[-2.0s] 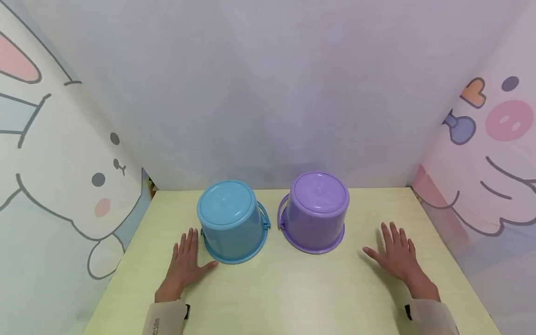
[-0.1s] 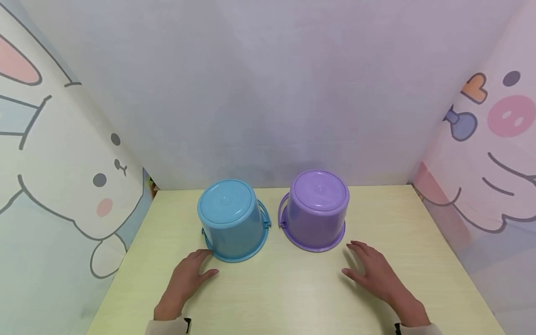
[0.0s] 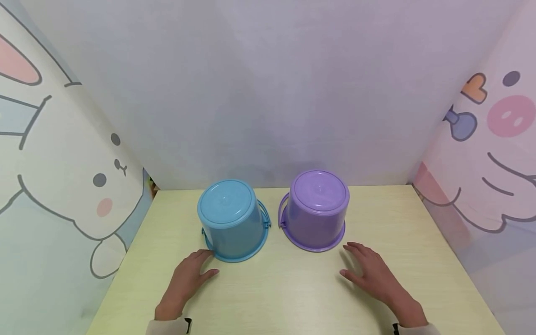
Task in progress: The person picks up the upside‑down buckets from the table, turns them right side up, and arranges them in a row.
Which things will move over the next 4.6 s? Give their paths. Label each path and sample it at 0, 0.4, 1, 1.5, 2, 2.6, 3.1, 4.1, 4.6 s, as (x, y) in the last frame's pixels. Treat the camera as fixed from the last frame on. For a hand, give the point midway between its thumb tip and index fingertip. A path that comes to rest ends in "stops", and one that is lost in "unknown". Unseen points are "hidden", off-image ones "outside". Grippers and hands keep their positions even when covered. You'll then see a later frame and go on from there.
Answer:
left hand: (213, 265) (216, 267) (221, 270) (227, 272) (228, 271) (228, 272) (228, 271) (226, 268) (223, 263)
right hand: (345, 262) (330, 267) (298, 270) (274, 268) (259, 266) (254, 265) (254, 263) (254, 258) (252, 254)

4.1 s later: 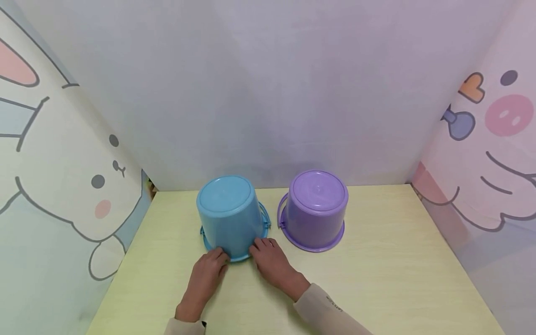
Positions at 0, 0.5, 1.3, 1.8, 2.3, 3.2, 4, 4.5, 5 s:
blue plastic bucket: (232, 218) (231, 215) (232, 211) (232, 209) (233, 206) (235, 203) (236, 211) stops
left hand: (225, 269) (222, 263) (221, 257) (216, 252) (217, 243) (216, 233) (215, 225) stops
right hand: (254, 259) (252, 255) (249, 251) (247, 247) (248, 240) (247, 230) (245, 224) (259, 221) (275, 229)

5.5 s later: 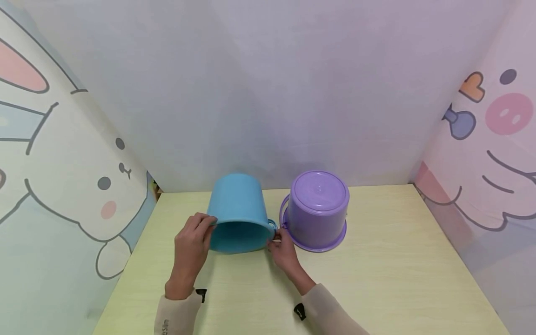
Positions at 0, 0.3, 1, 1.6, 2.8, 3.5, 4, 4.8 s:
blue plastic bucket: (239, 213) (239, 213) (237, 221) (239, 226) (237, 225) (237, 222) (237, 218) (234, 215)
left hand: (213, 225) (213, 226) (206, 225) (204, 224) (195, 219) (195, 216) (195, 212) (192, 209)
right hand: (269, 241) (269, 242) (273, 233) (276, 226) (276, 215) (275, 210) (275, 206) (268, 202)

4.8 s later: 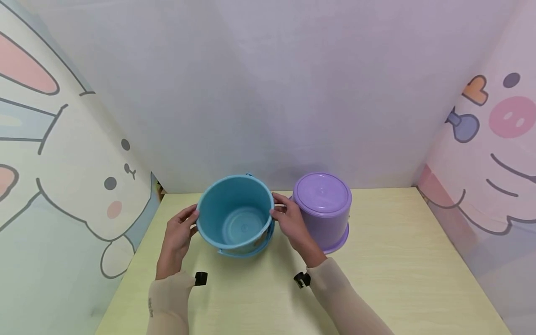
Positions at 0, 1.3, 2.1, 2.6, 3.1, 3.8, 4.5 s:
left hand: (196, 210) (194, 203) (188, 221) (200, 242) (230, 260) (266, 263) (294, 255)
right hand: (271, 203) (269, 197) (277, 218) (288, 233) (297, 241) (315, 251) (334, 252)

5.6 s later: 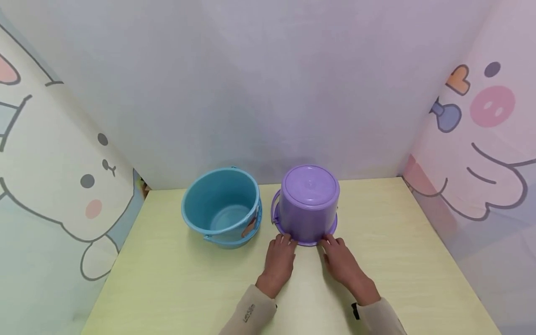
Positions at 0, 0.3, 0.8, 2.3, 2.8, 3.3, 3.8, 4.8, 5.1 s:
purple plastic bucket: (308, 205) (308, 206) (307, 205) (308, 198) (307, 194) (306, 197) (308, 207) (311, 210) (313, 214)
left hand: (296, 252) (292, 253) (291, 252) (298, 239) (298, 232) (298, 225) (296, 223) (292, 221) (289, 219)
right hand: (324, 253) (324, 253) (325, 251) (331, 237) (331, 226) (330, 218) (334, 214) (341, 237) (349, 231)

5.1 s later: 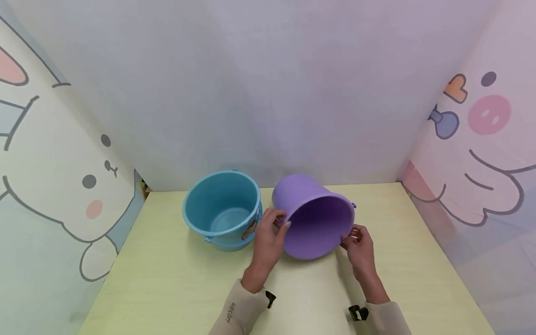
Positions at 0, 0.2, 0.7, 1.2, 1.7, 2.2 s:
purple plastic bucket: (313, 217) (315, 217) (317, 217) (315, 211) (315, 210) (312, 206)
left hand: (290, 222) (289, 221) (282, 216) (278, 211) (280, 211) (279, 206)
right hand: (348, 235) (352, 231) (358, 215) (356, 212) (356, 203) (352, 197)

